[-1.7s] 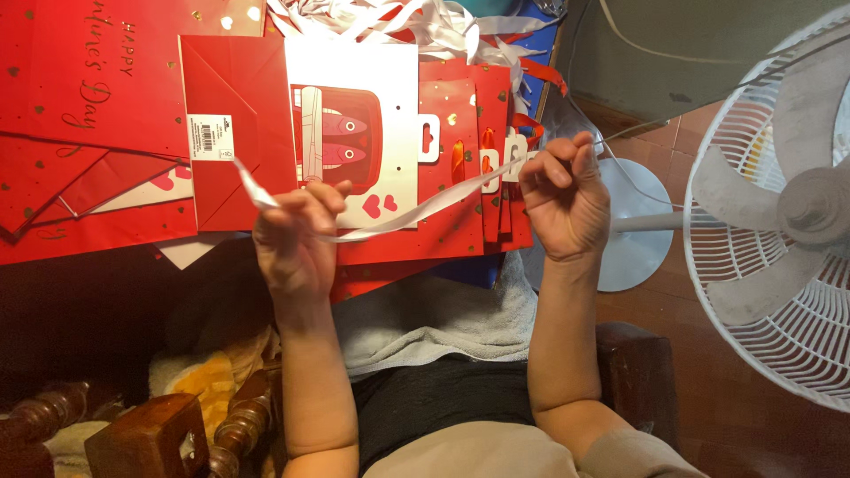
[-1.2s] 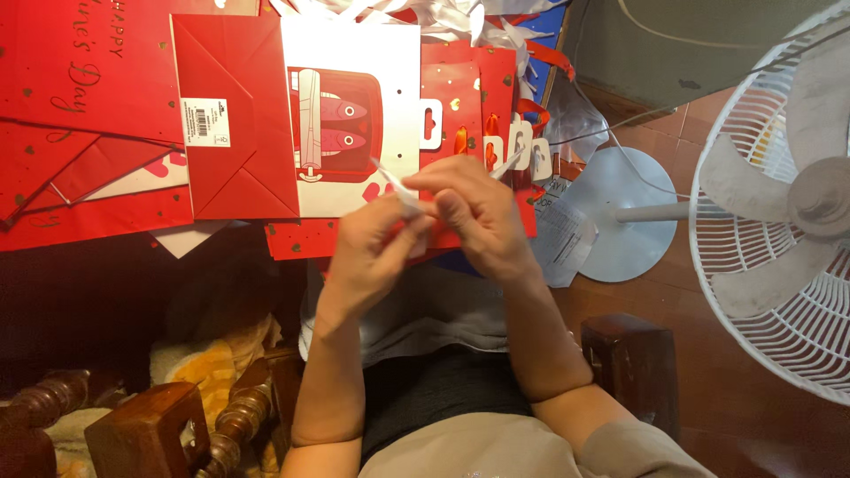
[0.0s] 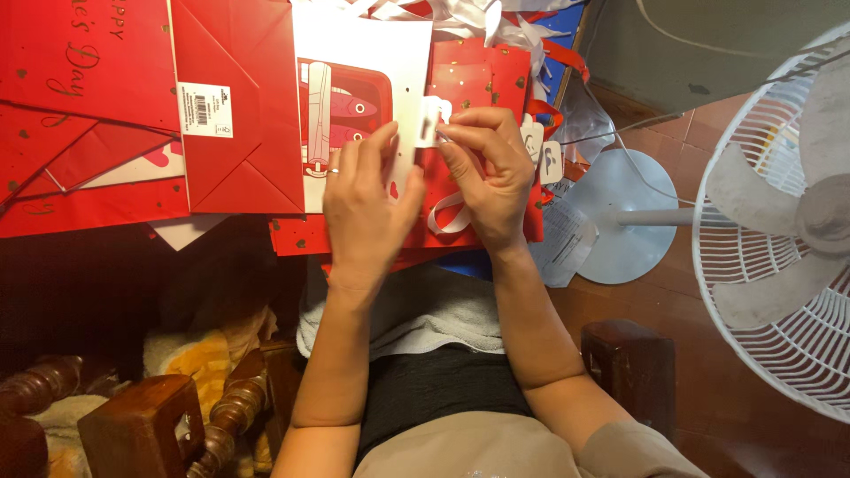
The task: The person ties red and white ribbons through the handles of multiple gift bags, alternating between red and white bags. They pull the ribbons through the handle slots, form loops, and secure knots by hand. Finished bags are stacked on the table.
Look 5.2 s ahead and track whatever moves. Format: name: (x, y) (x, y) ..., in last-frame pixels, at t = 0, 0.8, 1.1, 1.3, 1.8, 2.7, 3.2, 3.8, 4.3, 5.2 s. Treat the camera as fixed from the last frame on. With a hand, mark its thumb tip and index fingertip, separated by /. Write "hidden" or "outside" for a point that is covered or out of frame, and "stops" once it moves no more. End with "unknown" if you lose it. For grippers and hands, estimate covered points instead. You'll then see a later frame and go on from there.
white and red sardine-print gift bag: (300, 112) (313, 115) (315, 109) (315, 110) (319, 113) (321, 116) (320, 117) (321, 116) (323, 141) (357, 156)
white satin ribbon: (445, 212) (441, 234) (443, 236) (442, 237) (392, 161) (343, 153) (334, 171) (327, 231) (290, 242) (324, 174)
left hand: (412, 167)/(395, 124) (386, 165)/(392, 148) (390, 169)/(395, 151) (393, 170)/(398, 151) (371, 154)/(371, 149) (333, 150)/(295, 116) (332, 155)/(301, 119) (268, 180)/(260, 141) (192, 275)/(156, 216) (250, 143)/(227, 107)
right hand: (442, 149)/(442, 133) (415, 174)/(417, 168) (413, 174)/(416, 164) (414, 174)/(415, 164) (414, 175)/(421, 163) (418, 178)/(433, 171) (417, 181)/(428, 166) (428, 163)/(425, 143) (440, 165)/(437, 157) (465, 180)/(490, 130)

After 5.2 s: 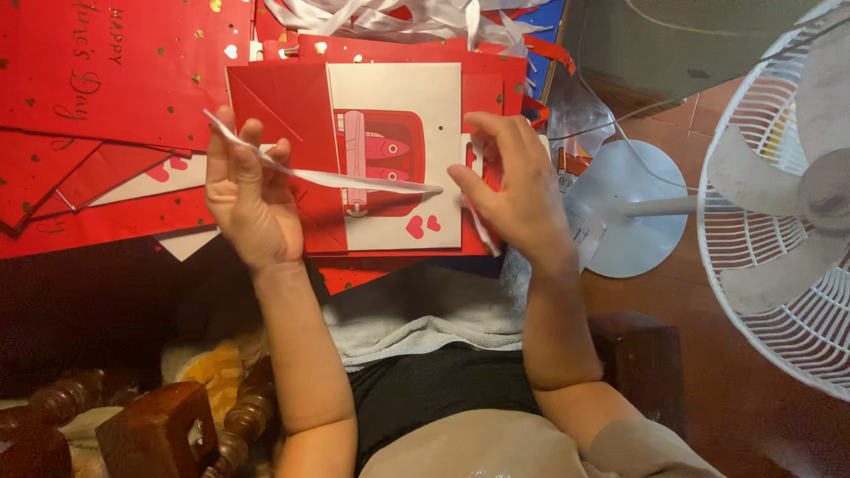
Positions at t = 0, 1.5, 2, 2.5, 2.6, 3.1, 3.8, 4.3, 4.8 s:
white and red sardine-print gift bag: (345, 157) (326, 155) stops
white satin ribbon: (319, 178) (379, 208) (381, 207) (385, 209) (385, 208) (331, 145) (409, 138) (453, 146) (459, 152)
left hand: (244, 151)/(222, 119) (401, 145)/(391, 150) (409, 143)/(397, 152) (416, 138)/(400, 146) (414, 139)/(402, 143) (279, 115)/(286, 83) (408, 141)/(405, 114) (421, 148)/(416, 123) (433, 163)/(419, 123)
right hand: (454, 174)/(475, 123) (434, 202)/(433, 149) (451, 165)/(430, 129) (429, 155)/(429, 136) (429, 149)/(427, 133) (435, 144)/(432, 130) (513, 107)/(501, 108) (546, 115)/(531, 117) (485, 137)/(478, 128)

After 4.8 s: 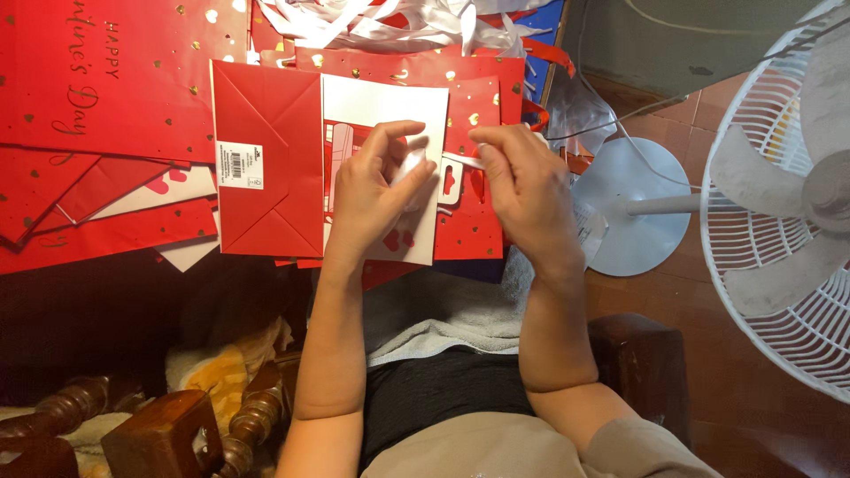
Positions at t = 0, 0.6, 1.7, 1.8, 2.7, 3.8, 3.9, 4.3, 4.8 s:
white and red sardine-print gift bag: (328, 166) (334, 157) (341, 167) (347, 167) (344, 183) (329, 136) (326, 139) (332, 141) (336, 138)
white satin ribbon: (458, 159) (485, 165) (413, 180) (414, 186) (415, 198) (472, 161) (474, 149) hidden hidden
left hand: (433, 170)/(417, 130) (455, 226)/(432, 130) (420, 215)/(416, 205) (426, 228)/(422, 219) (422, 246)/(417, 223) (449, 185)/(388, 116) (460, 187)/(390, 115) (421, 172)/(386, 113) (432, 163)/(395, 108)
right hand: (484, 145)/(477, 135) (597, 151)/(577, 148) (435, 199)/(427, 144) (409, 225)/(405, 204) (444, 222)/(445, 154) (490, 142)/(469, 166) (491, 138)/(473, 155) (403, 150)/(414, 87) (401, 151)/(408, 83)

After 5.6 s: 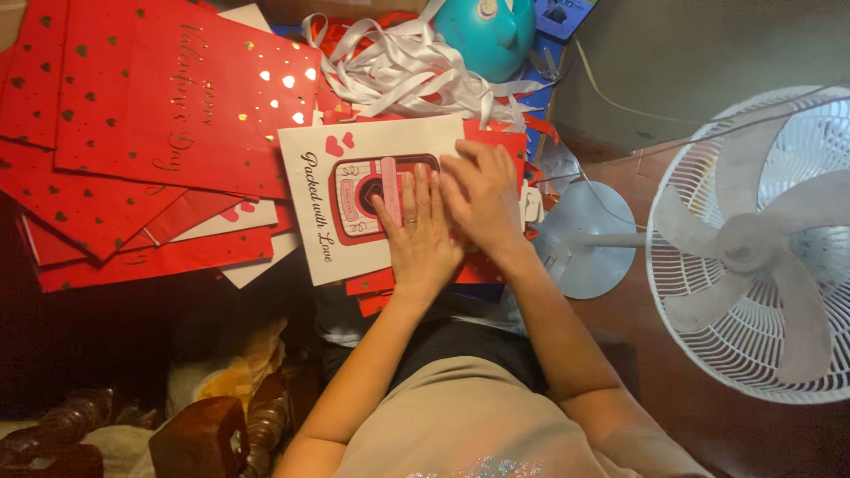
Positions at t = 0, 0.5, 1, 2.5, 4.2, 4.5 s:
white and red sardine-print gift bag: (379, 194) (376, 197) (377, 195) (386, 198) hidden (372, 234)
white satin ribbon: hidden hidden (420, 94) (471, 176) (481, 208) (448, 222)
left hand: (459, 228)/(431, 174) (473, 227)/(431, 174) (475, 225)/(431, 173) (420, 217)/(419, 208) unknown
right hand: (442, 178)/(443, 152) (396, 40)/(382, 18) (425, 105)/(421, 84) (442, 251)/(447, 247) (535, 198)/(534, 196) (473, 216)/(474, 215)

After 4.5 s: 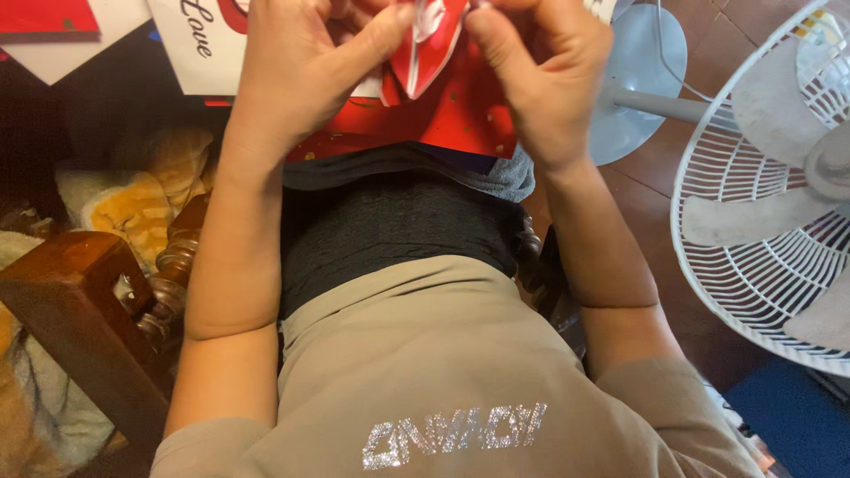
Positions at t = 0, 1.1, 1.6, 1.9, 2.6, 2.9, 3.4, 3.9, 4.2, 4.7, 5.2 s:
white and red sardine-print gift bag: (272, 13) outside outside outside outside outside outside outside outside outside (286, 2)
white satin ribbon: (428, 20) (425, 17) outside outside outside outside outside outside outside (343, 26) (374, 68)
left hand: (403, 14)/(402, 14) (420, 15)/(430, 10) outside outside outside outside outside outside outside outside outside
right hand: (477, 16)/(480, 13) (458, 24)/(469, 19) (470, 23)/outside (467, 24)/(462, 0) (462, 43)/(459, 27) (471, 40)/(462, 21) (458, 24)/(455, 2) (454, 19)/outside (446, 23)/outside (444, 22)/outside (463, 83)/(456, 60)

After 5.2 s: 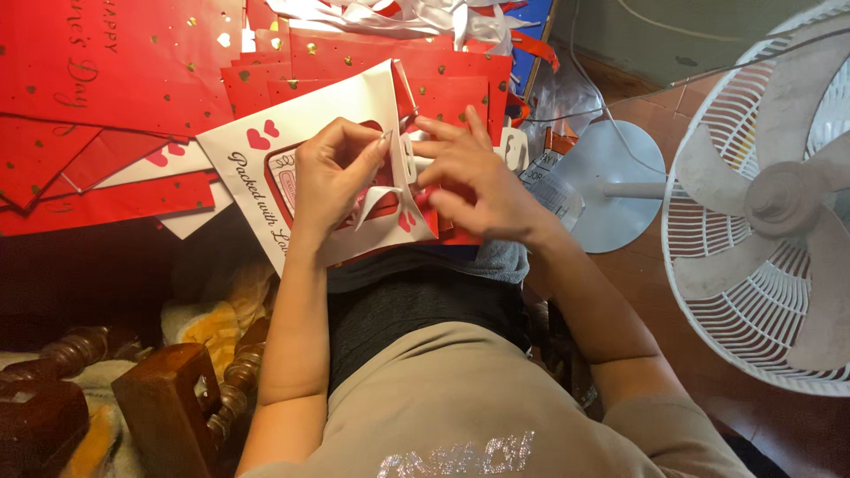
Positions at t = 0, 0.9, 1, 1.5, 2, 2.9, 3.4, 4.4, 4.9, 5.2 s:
white and red sardine-print gift bag: (319, 170) (339, 179) (339, 179) (341, 179) (339, 179) (340, 177) (341, 178) (339, 178) (323, 176) (318, 173)
white satin ribbon: (376, 197) (398, 203) (399, 204) (399, 203) (403, 155) (401, 147) (405, 151) (460, 134) (419, 143) hidden
left hand: (383, 141)/(382, 143) (416, 151)/(411, 154) (415, 150)/(411, 154) (418, 156)/(408, 143) (412, 157)/(405, 138) (374, 149)/(386, 140) (385, 167)/(393, 145) (453, 208)/(420, 143) (399, 203)/(389, 149) (404, 204)/(398, 147)
right hand: (435, 195)/(427, 182) (429, 153)/(423, 128) (428, 154)/(423, 132) (429, 158)/(430, 142) (467, 116)/(459, 113) (518, 87)/(508, 74) (446, 131)/(441, 111) (504, 105)/(501, 99) (418, 195)/(410, 187) (420, 232)/(410, 215)

